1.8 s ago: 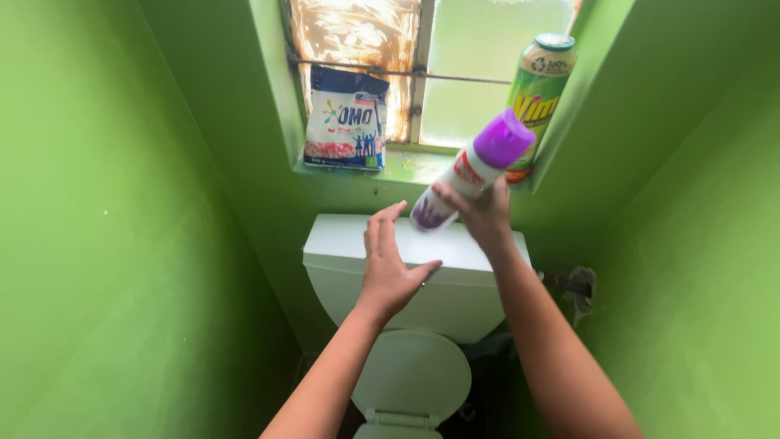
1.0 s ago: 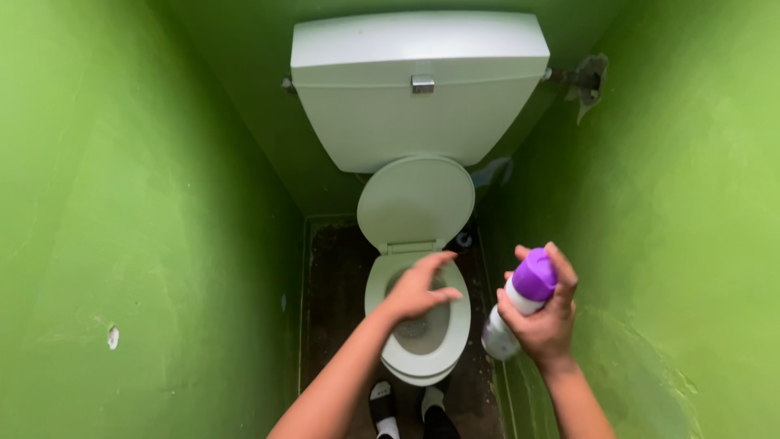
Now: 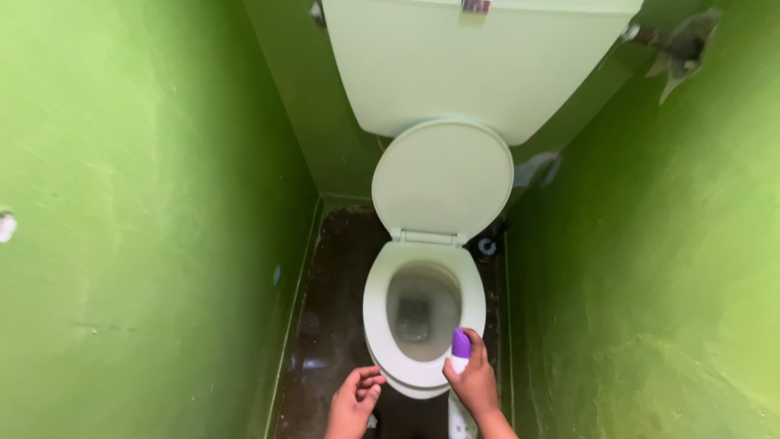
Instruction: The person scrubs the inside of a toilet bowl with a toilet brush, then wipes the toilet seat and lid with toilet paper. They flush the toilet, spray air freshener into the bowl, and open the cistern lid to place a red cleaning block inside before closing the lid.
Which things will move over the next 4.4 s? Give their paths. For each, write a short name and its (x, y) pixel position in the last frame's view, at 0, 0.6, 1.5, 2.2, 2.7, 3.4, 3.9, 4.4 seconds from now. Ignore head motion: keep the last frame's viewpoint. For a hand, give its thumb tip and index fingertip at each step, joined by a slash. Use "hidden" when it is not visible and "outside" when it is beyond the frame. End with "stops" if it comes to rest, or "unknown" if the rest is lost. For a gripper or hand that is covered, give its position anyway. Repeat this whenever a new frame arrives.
air freshener can with purple cap: (461, 378) (457, 369) (456, 371) (469, 390) (504, 410) (513, 419) outside (672, 397)
white oval toilet lid: (442, 179) (442, 179) (442, 179) (458, 188) (422, 302) (416, 306) stops
left hand: (377, 386)/(377, 369) (374, 381)/(375, 367) (379, 315)/(368, 286) (444, 156)/(429, 148) (404, 402)/(405, 359) (403, 411)/(392, 368) (356, 430)/(331, 398) outside/(300, 433)
right hand: (448, 359)/(470, 328) (440, 346)/(456, 320) (442, 347)/(459, 322) (457, 366)/(493, 342) (497, 387)/(545, 375) (502, 392)/(555, 375) outside/(602, 423) outside

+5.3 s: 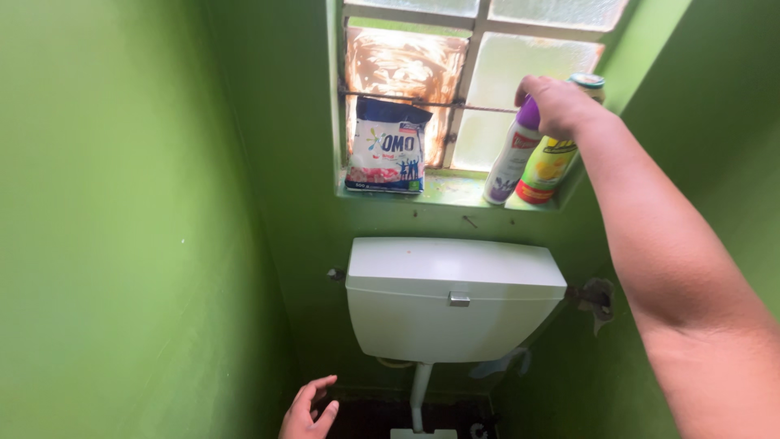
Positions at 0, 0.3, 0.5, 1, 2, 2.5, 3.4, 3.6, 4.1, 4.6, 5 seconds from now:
air freshener can with purple cap: (513, 151) (510, 143) (505, 136) (520, 102) stops
white rectangular cistern lid: (456, 267) (456, 267) (456, 267) (457, 240) (472, 333) (471, 362) (467, 360) (466, 357) (468, 357) (467, 351) (480, 285)
left hand: (335, 404)/(332, 378) (344, 363)/(340, 339) (356, 327)/(351, 303) (368, 240)/(354, 239) (360, 257)/(357, 255) (422, 246)/(405, 233) (425, 231)/(397, 209) (425, 229)/(397, 208) (430, 230)/(400, 213) (418, 242)/(403, 219) (359, 224)/(353, 241)
right hand: (548, 125)/(520, 101) (542, 112)/(513, 86) (535, 106)/(504, 74) (548, 225)/(558, 232) (576, 305)/(572, 313) (559, 333)/(555, 344) (558, 331)/(553, 343) (557, 329)/(556, 341) (553, 329)/(552, 343) (556, 327)/(555, 336) (596, 273)/(586, 279)

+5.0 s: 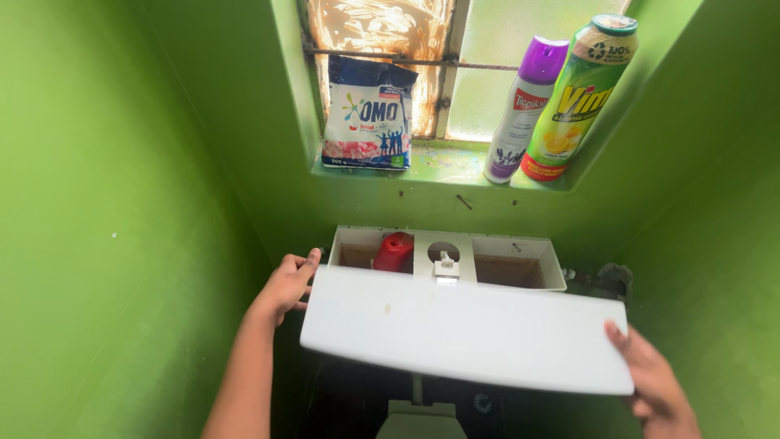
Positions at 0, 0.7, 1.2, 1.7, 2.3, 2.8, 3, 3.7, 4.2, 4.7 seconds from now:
white oval toilet lid: (420, 428) (420, 428) (420, 428) (420, 428) (420, 428) (420, 428) (420, 428) outside outside outside
white rectangular cistern lid: (466, 329) (438, 270) (432, 267) (429, 272) (430, 262) stops
left hand: (319, 252)/(315, 266) (332, 253)/(321, 258) (338, 258)/(324, 260) (332, 261)/(314, 255) (324, 339)/(299, 330) outside outside outside outside outside
right hand: (612, 329)/(598, 326) (544, 255)/(554, 271) (536, 253)/(543, 270) (541, 258)/(554, 263) (537, 374)/(538, 371) outside outside outside outside outside

